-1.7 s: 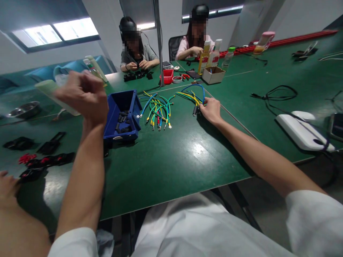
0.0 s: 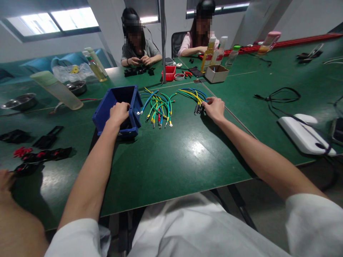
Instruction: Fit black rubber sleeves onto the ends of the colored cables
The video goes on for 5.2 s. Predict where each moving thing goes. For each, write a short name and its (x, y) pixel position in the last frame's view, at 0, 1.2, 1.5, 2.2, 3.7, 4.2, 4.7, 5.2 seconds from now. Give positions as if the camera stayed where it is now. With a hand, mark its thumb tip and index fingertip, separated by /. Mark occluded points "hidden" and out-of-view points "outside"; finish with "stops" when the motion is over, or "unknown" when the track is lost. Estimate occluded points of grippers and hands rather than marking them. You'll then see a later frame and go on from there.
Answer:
yellow-green cable: hidden hidden hidden (169, 96) (170, 90) (172, 85) (166, 85) (169, 84)
black rubber sleeve: hidden hidden hidden hidden (127, 94) (131, 96) (131, 94) (161, 105)
left hand: (132, 110)/(130, 109) (134, 112)/(131, 111) (132, 111)/(130, 109) (132, 106)/(131, 106) (132, 94)/(132, 96) (136, 95)/(136, 98) (135, 95)/(135, 95) (161, 105)/(161, 104)
right hand: (204, 103)/(206, 99) (179, 119)/(180, 118) (174, 116)/(177, 115) (171, 109)/(176, 112) (175, 106)/(178, 110) (175, 102)/(177, 106) (174, 102)/(175, 103) (175, 101)/(176, 101)

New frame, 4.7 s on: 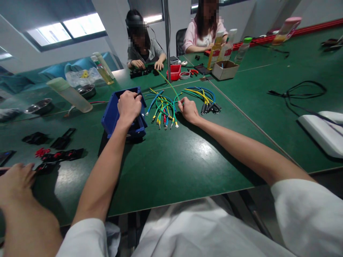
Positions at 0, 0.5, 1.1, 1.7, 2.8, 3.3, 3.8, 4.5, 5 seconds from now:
yellow-green cable: (171, 85) (174, 84) (177, 79) (203, 82) (221, 94) (222, 90) (222, 94) (213, 90) (210, 89)
black rubber sleeve: (136, 96) (166, 106) (171, 114) (162, 110) (162, 110) (166, 111) (168, 113) stops
left hand: (141, 97)/(140, 97) (166, 107)/(166, 105) (171, 116)/(172, 116) (165, 111)/(166, 109) (165, 111)/(164, 109) (169, 112)/(169, 110) (171, 114)/(171, 114) (172, 114)/(173, 113) (174, 114)/(173, 114)
right hand: (179, 103)/(180, 104) (180, 101)/(182, 100) (177, 101)/(180, 102) (177, 110)/(181, 111) (185, 107)/(186, 106) (184, 108)/(186, 108) (181, 109)/(185, 109) (179, 110)/(184, 110) (177, 112)/(183, 110)

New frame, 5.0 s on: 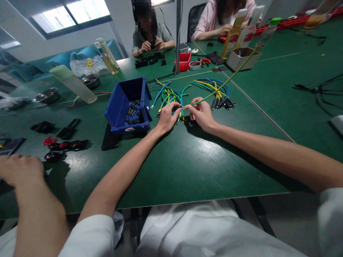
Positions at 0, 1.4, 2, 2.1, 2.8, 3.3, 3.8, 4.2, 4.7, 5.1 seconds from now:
yellow-green cable: (228, 81) (219, 82) (222, 84) (222, 85) (218, 86) stops

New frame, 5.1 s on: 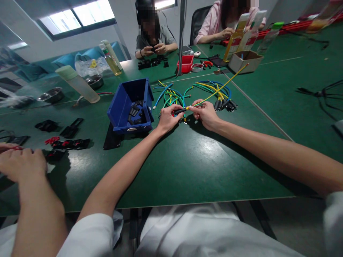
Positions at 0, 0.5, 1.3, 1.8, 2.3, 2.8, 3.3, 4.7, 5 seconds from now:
yellow-green cable: (221, 89) (218, 90) (219, 89) (221, 89) (219, 92) (218, 92) (217, 91) (213, 95) (212, 96)

